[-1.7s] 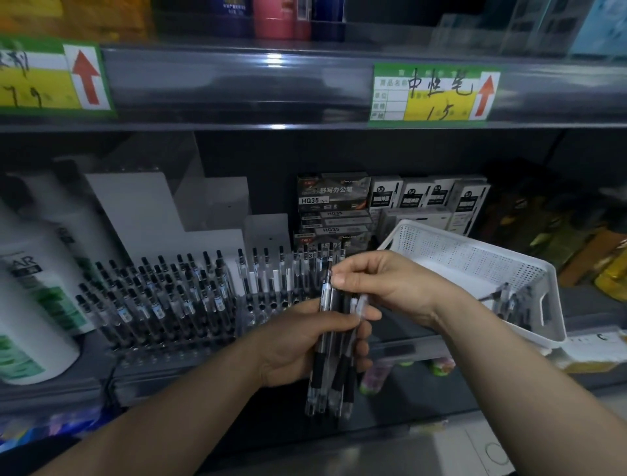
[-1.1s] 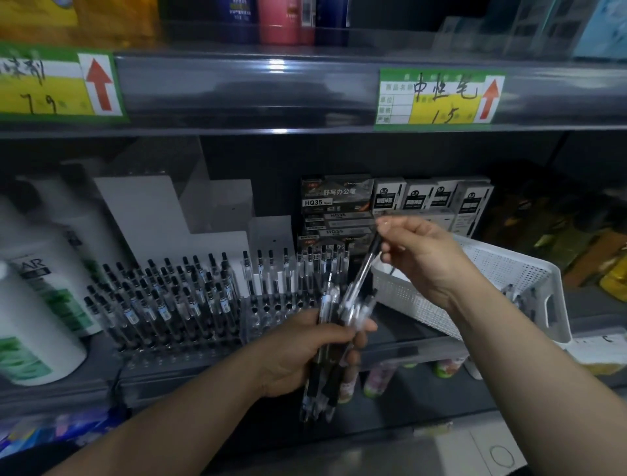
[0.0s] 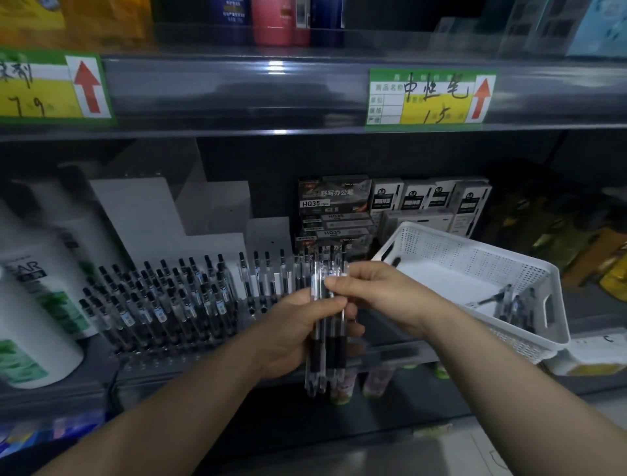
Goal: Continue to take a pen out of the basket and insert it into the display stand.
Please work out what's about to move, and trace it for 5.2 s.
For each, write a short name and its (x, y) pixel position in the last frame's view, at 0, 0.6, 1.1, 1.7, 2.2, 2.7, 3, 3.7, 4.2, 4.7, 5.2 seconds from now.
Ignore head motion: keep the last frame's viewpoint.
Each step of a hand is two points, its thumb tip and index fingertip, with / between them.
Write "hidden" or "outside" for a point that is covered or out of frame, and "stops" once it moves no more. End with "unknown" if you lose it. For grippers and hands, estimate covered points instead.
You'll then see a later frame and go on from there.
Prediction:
bunch of black gel pens: (327, 329) (329, 329) (326, 343) (313, 333) (310, 302) (326, 319) (324, 328) (325, 345) (303, 303) (317, 306) (327, 343)
left hand: (351, 301)/(360, 301) (351, 311)/(367, 308) (354, 326)/(366, 321) (336, 308)/(342, 312) (325, 273)/(337, 277) (346, 300)/(357, 298) (348, 313)/(364, 310) (351, 337)/(362, 337) (319, 271)/(326, 279) (339, 286)/(345, 290) (353, 329)/(368, 331)
right hand: (322, 283)/(331, 297) (336, 289)/(358, 299) (332, 279)/(329, 289) (400, 222)/(399, 223) (343, 312)/(344, 300) (322, 277)/(326, 283) (325, 292)/(331, 291) (354, 253)/(351, 252) (366, 277)/(368, 266) (335, 268)/(339, 254) (324, 300)/(318, 285)

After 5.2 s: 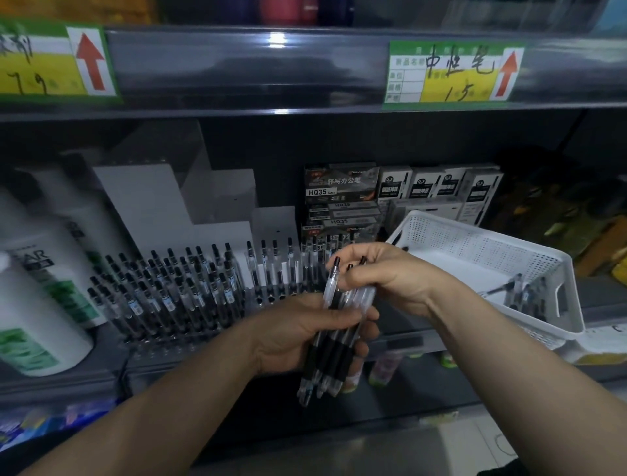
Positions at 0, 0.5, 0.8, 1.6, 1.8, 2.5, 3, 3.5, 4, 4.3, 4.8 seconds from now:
bunch of black gel pens: (338, 332) (325, 337) (322, 329) (325, 296) (335, 317) (325, 312) (324, 310) (322, 307) (320, 302) (317, 306) (302, 288)
left hand: (365, 318)/(379, 320) (352, 321)/(362, 328) (349, 314)/(356, 318) (347, 280)/(355, 282) (359, 300)/(374, 299) (353, 302)/(357, 294) (330, 283)/(353, 294) (335, 291)/(319, 289) (336, 293)/(328, 286) (336, 301)/(336, 284) (317, 280)/(328, 275)
right hand: (334, 289)/(328, 273) (366, 224)/(366, 217) (379, 221)/(379, 215) (346, 251)/(342, 265) (329, 262)/(343, 284) (323, 276)/(318, 285) (325, 267)/(323, 281) (326, 269)/(322, 271) (324, 269)/(320, 268) (315, 267)/(316, 270) (322, 256)/(331, 263)

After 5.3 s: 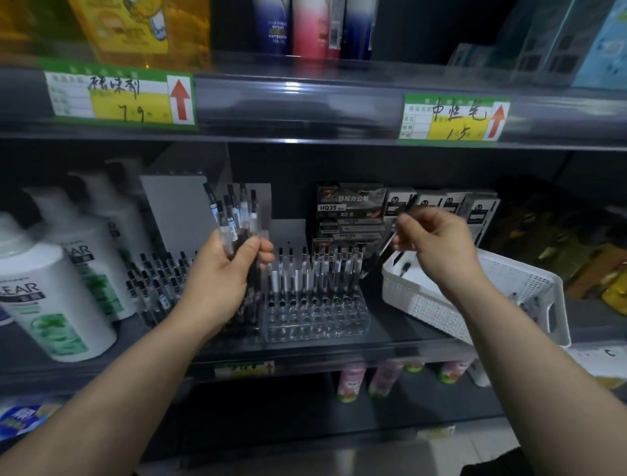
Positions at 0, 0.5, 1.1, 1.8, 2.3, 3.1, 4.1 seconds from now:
bunch of black gel pens: (240, 245) (210, 241) (193, 250) (236, 274) (205, 261) (214, 265) (223, 265)
black gel pen: (386, 243) (281, 273) (266, 282) (263, 279) stops
black gel pen: hidden hidden hidden (255, 265) (288, 263) (278, 278) (271, 275)
left hand: (252, 235)/(263, 242) (223, 240)/(234, 244) (208, 250)/(215, 253) (246, 279)/(254, 277) (218, 262)/(227, 258) (225, 270)/(237, 269) (236, 266)/(249, 256)
right hand: (402, 217)/(397, 225) (292, 258)/(296, 259) (268, 271)/(269, 273) (257, 242)/(256, 238) (298, 230)/(300, 226) (279, 264)/(281, 256) (312, 232)/(309, 231)

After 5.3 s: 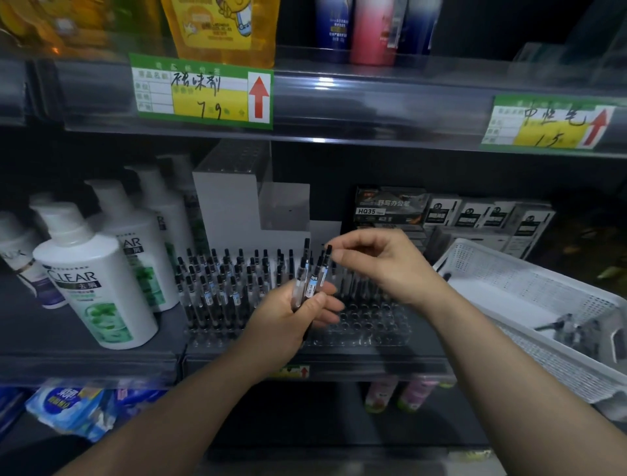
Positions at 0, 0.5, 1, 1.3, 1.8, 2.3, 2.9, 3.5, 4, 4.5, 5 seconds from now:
bunch of black gel pens: (310, 283) (287, 265) (285, 259) (298, 269) (311, 279) (312, 274) (302, 264) (316, 280) (326, 289) (317, 272) (319, 263)
black gel pen: (322, 275) (366, 260) (349, 282) (347, 284) hidden hidden hidden hidden hidden hidden hidden
black gel pen: hidden hidden hidden (309, 266) (329, 277) (369, 263) (364, 281) (360, 284) hidden hidden hidden
black gel pen: hidden hidden hidden hidden hidden hidden (310, 250) (328, 270) (360, 273) (385, 275) (372, 285)
left hand: (318, 295)/(332, 291) (302, 266)/(315, 260) (297, 268)/(307, 266) (307, 278)/(320, 277) (325, 295)/(333, 290) (324, 283)/(334, 281) (313, 265)/(318, 291) (327, 289)/(333, 294) (348, 291)/(357, 293) (344, 270)/(328, 293) (328, 265)/(336, 281)
right hand: (334, 255)/(327, 248) (383, 230)/(379, 231) (353, 263)/(351, 266) (351, 267)/(350, 264) (343, 258)/(340, 252) (395, 235)/(392, 233) (369, 260)/(365, 260) (366, 256)/(364, 246) (373, 254)/(370, 250) (393, 252)/(390, 253) (376, 268)/(373, 262)

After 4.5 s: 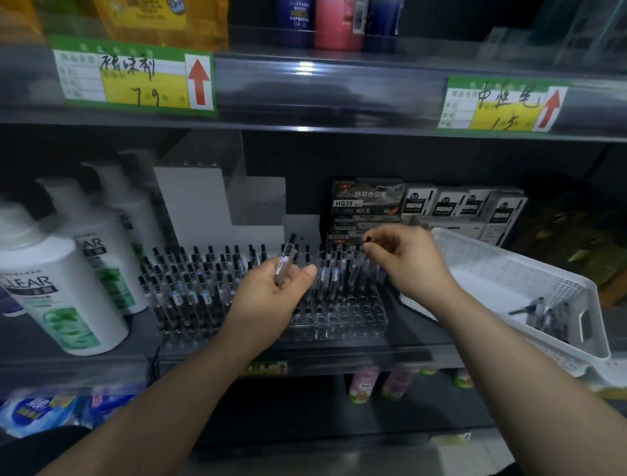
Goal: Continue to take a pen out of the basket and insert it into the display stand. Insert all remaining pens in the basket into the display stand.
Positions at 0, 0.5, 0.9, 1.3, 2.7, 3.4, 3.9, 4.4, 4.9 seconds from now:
white plastic basket: (507, 296) (507, 296) (507, 296) (507, 296) (507, 296) (507, 296) (514, 299) (497, 290) (496, 287)
black gel pen: (357, 267) (345, 277) hidden hidden hidden hidden hidden hidden hidden
black gel pen: hidden hidden (312, 285) (345, 269) (365, 276) hidden hidden hidden hidden
left hand: (312, 263)/(297, 287) (295, 259)/(304, 275) (320, 283)/(325, 278) (342, 278)/(344, 261) (316, 261)/(306, 219) (402, 257)/(396, 216) (475, 258)/(469, 226) (444, 278)/(439, 263) (449, 289)/(453, 267)
right hand: (364, 244)/(361, 244) (348, 260)/(345, 254) (347, 250)/(344, 246) (353, 251)/(350, 247) (367, 259)/(370, 249) (533, 269)/(533, 246) (582, 289)/(582, 270) (575, 306)/(574, 284) (572, 306)/(570, 282)

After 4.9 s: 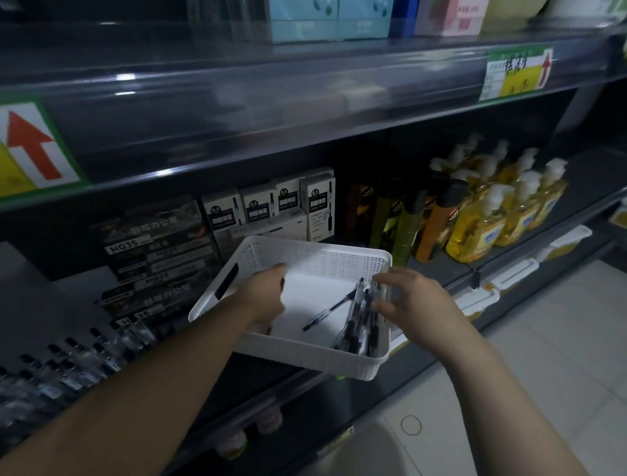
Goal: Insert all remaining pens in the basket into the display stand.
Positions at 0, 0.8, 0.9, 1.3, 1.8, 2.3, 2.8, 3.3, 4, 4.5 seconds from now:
white plastic basket: (299, 304) (298, 303) (300, 304) (299, 306) (301, 306) (299, 311) (299, 318) (302, 330) stops
bunch of black gel pens: (360, 318) (366, 317) (367, 319) (360, 319) (328, 288) (305, 293) (304, 297) (194, 319) outside outside
left hand: (278, 306)/(282, 276) (386, 317)/(354, 289) (388, 318)/(360, 296) (372, 330)/(362, 313) (351, 283)/(348, 279) (329, 288)/(325, 285) (328, 281)/(323, 278) (245, 273)/(238, 287) (5, 409)/outside (5, 421)/(27, 429)
right hand: (370, 299)/(369, 270) (404, 292)/(384, 257) (405, 292)/(386, 259) (393, 295)/(389, 269) (392, 291)/(383, 263) (395, 299)/(375, 266) (393, 293)/(374, 268) (265, 282)/(259, 272) outside outside

